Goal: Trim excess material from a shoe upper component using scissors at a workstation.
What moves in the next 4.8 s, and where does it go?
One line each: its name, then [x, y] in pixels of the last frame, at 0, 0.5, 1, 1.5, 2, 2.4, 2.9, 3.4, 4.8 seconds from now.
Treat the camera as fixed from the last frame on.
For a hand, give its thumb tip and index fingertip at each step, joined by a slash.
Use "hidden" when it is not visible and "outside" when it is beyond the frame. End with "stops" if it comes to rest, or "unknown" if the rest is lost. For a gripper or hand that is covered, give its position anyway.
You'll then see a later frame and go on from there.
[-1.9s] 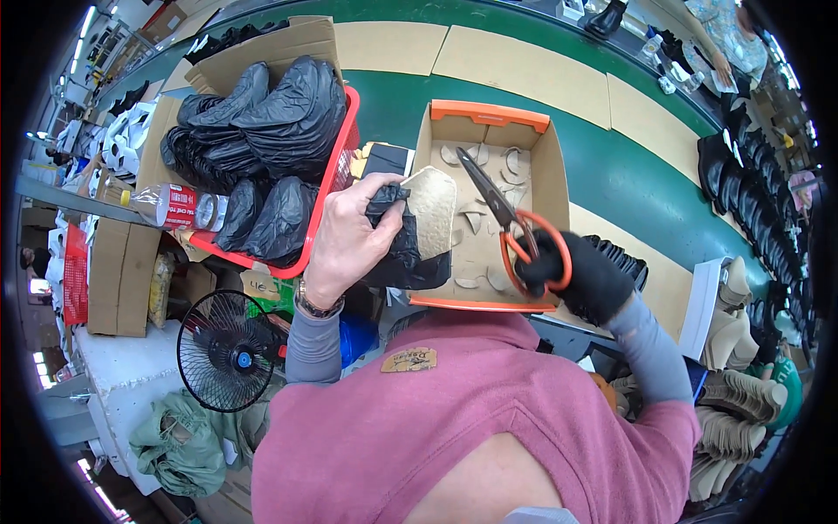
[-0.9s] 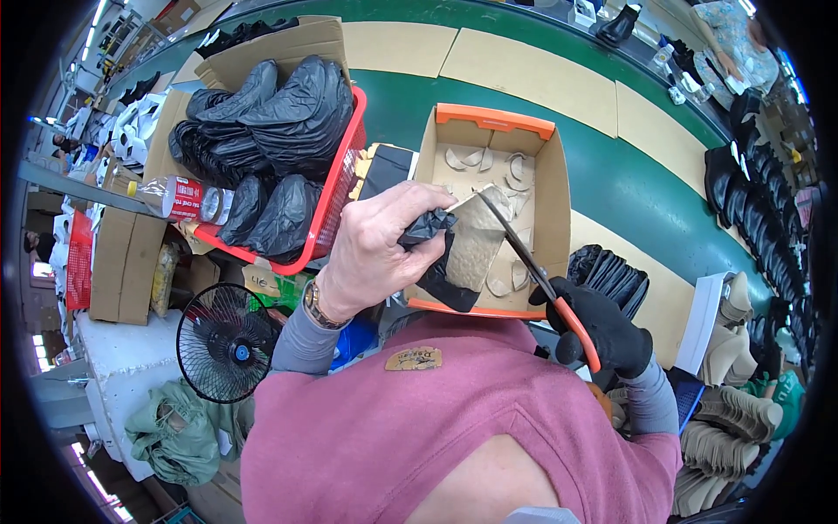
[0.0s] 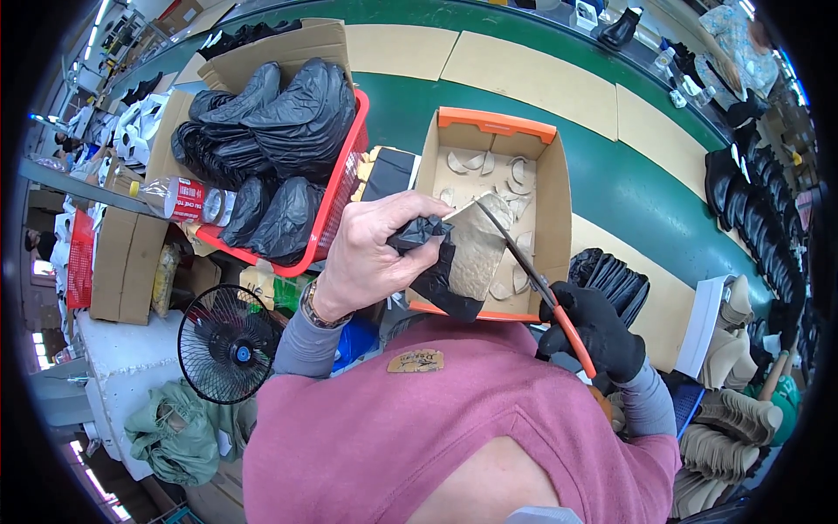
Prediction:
orange-handled scissors: [546, 293] [546, 294] [547, 299] [543, 302] [540, 307] [535, 301] [532, 294] [524, 286] hidden
black shoe upper with beige stiffener: [458, 255] [460, 261] [463, 266] [462, 270] [454, 284] [453, 281] [461, 289] [449, 271] [467, 266]
left hand: [433, 242]/[441, 212] [435, 247]/[448, 219] [438, 251]/[451, 224] [438, 249]/[448, 225] [441, 256]/[451, 234] [436, 253]/[446, 229] [454, 261]/[458, 242] [454, 241]/[453, 234] [463, 264]/[477, 165]
right hand: [533, 344]/[554, 316] [543, 352]/[547, 310] [534, 353]/[547, 310] [526, 340]/[549, 321] [547, 381]/[534, 325] [516, 353]/[532, 318] [513, 349]/[530, 315] [513, 333]/[513, 324] [504, 207]/[510, 200]

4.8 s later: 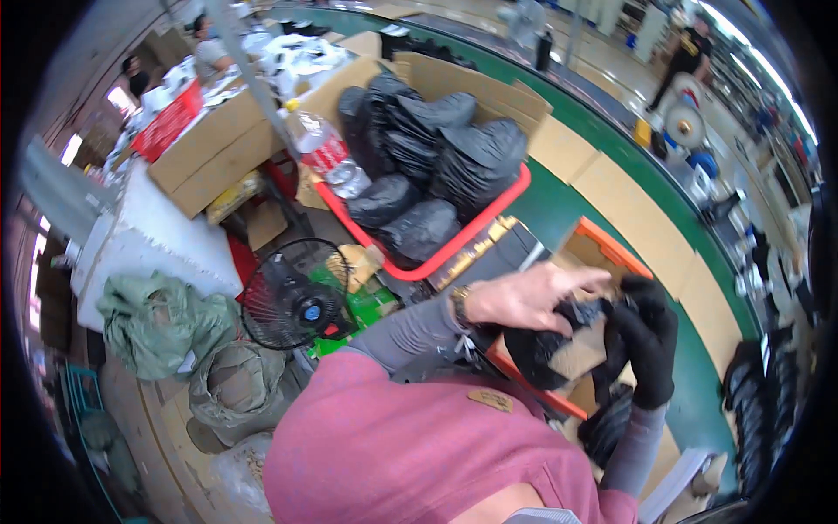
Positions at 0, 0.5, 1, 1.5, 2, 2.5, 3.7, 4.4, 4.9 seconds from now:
black shoe upper with beige stiffener: [570, 341] [601, 304] [609, 264] [575, 279] [585, 300] [579, 296] [559, 253] [477, 199] [432, 224]
left hand: [566, 338]/[612, 273] [547, 283]/[586, 273] [555, 278]/[586, 252] [564, 277]/[566, 234] [588, 297]/[597, 269] [579, 298]/[598, 268] [534, 279]/[485, 219] [471, 248]/[459, 172] [420, 254]/[418, 201]
right hand: [615, 310]/[618, 307] [674, 303]/[676, 286] [592, 315]/[603, 288] [657, 311]/[648, 282] [575, 315]/[594, 285] [592, 319]/[606, 290] [604, 289]/[613, 254] [561, 264]/[575, 224] [568, 286]/[574, 260]

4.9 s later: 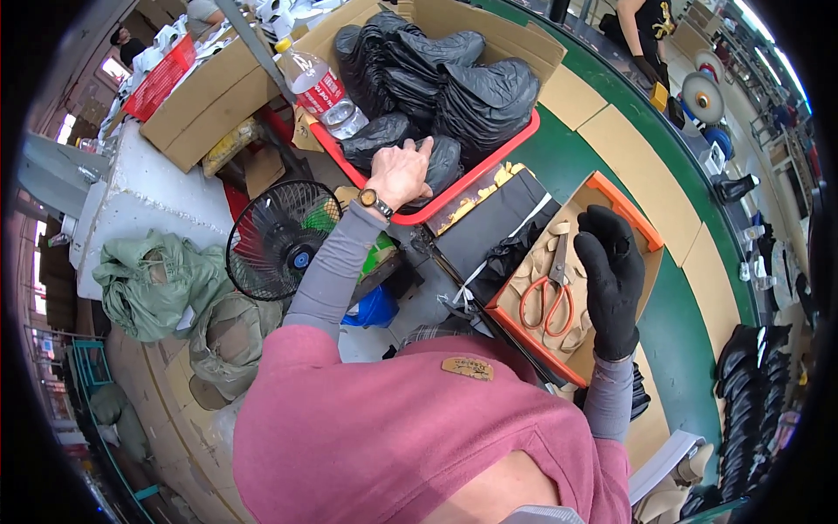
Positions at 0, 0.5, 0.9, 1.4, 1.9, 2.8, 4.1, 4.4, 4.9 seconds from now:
black shoe upper with beige stiffener: [439, 164] [419, 159] [422, 161] stops
black shoe upper with beige stiffener: hidden [666, 414] [620, 415] [631, 413] [627, 413] [668, 299] [615, 274] [593, 308] [589, 315]
left hand: [424, 194]/[425, 140] [406, 182]/[411, 131] [535, 173]/[554, 129] [587, 232]/[623, 196] [578, 236]/[613, 201] [622, 278]/[632, 265] [566, 250]/[601, 230] [598, 287]/[627, 252] [594, 296]/[630, 287]
right hand: [582, 242]/[590, 215] [652, 307]/[677, 296] [615, 416]/[616, 410] [624, 413]/[632, 413] [624, 416]/[636, 419] [657, 312]/[673, 274] [634, 291]/[673, 274] [643, 303]/[650, 296] [668, 249]/[666, 244]

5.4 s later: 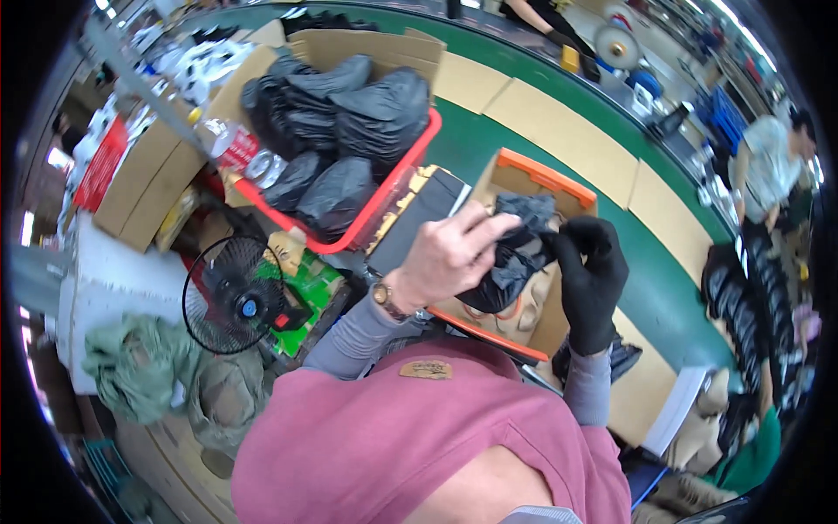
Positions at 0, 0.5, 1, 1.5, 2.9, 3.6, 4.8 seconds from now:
orange-handled scissors: [491, 312] [491, 312] [491, 312] [491, 312] [477, 306] [572, 303] [564, 326]
black shoe upper with beige stiffener: [511, 252] [527, 262] [539, 271] [522, 246] [499, 241] [486, 238] [509, 274]
left hand: [486, 242]/[513, 219] [496, 238]/[498, 226] [517, 285]/[527, 247] [488, 247]/[522, 216] [480, 242]/[492, 209] [469, 232]/[480, 200] [492, 262]/[509, 236]
right hand: [562, 238]/[571, 231] [568, 250]/[568, 236] [582, 244]/[571, 231] [557, 273]/[585, 230] [491, 306]/[499, 296] [554, 343]/[553, 325] [556, 374]/[561, 356]

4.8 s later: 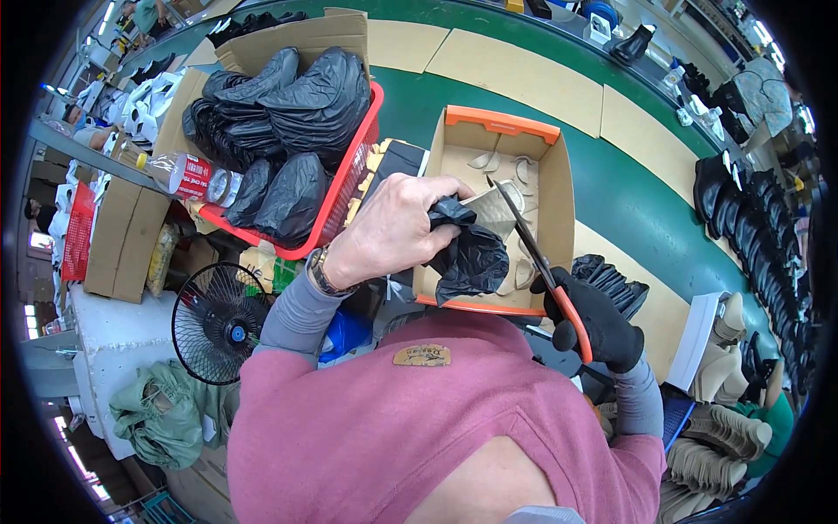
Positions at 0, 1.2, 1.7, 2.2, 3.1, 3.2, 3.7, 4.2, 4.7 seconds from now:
orange-handled scissors: [550, 282] [542, 287] [542, 289] [541, 283] [535, 278] [533, 276] [537, 275] [520, 268] [479, 245]
black shoe upper with beige stiffener: [474, 240] hidden [469, 266] [477, 270] [471, 275] [470, 274] [469, 273] [488, 209] [404, 145]
right hand: [551, 336]/[556, 311] [515, 330]/[538, 300] [523, 339]/[535, 304] [520, 343]/[534, 299] [510, 329]/[520, 293] [503, 321]/[518, 298] [516, 318]/[518, 302] [502, 246]/[523, 242] [482, 259]/[497, 258]

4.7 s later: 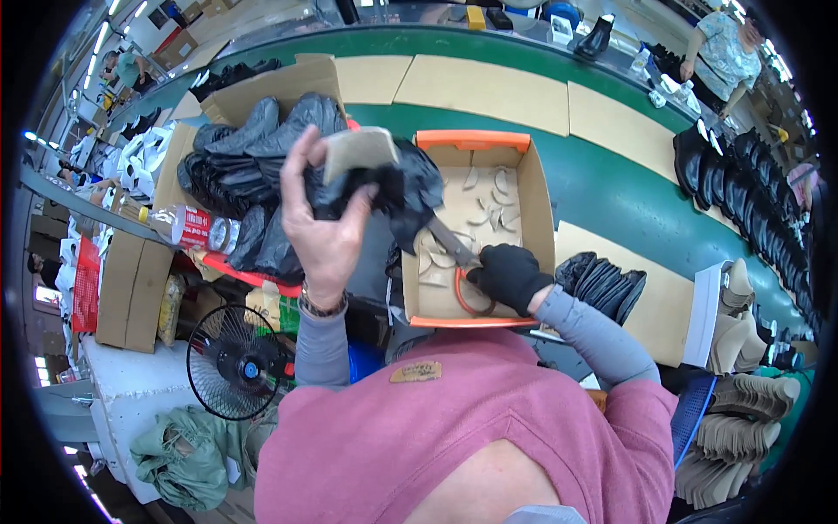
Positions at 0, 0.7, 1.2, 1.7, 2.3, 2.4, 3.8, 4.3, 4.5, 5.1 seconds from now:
orange-handled scissors: [466, 262] [464, 273] [461, 288] stops
black shoe upper with beige stiffener: [375, 179] [478, 265] [474, 270] [489, 237] [488, 208] [496, 204] [475, 232] [473, 225] [500, 228] [474, 182]
left hand: [369, 189]/[315, 133] [474, 274]/[467, 153] [467, 275]/[465, 161] [472, 224]/[482, 178] [452, 209]/[447, 137] [459, 203]/[438, 123] [433, 224]/[446, 167] [469, 213]/[479, 190] [494, 232]/[507, 217] [434, 211]/[403, 168]
right hand: [472, 275]/[487, 272] [491, 253]/[468, 228] [499, 213]/[491, 209] [541, 181]/[527, 158] [571, 226]/[589, 155] [601, 227]/[614, 149] [509, 235]/[512, 196] [483, 266]/[499, 202] [487, 244]/[492, 196] [506, 208]/[569, 124]

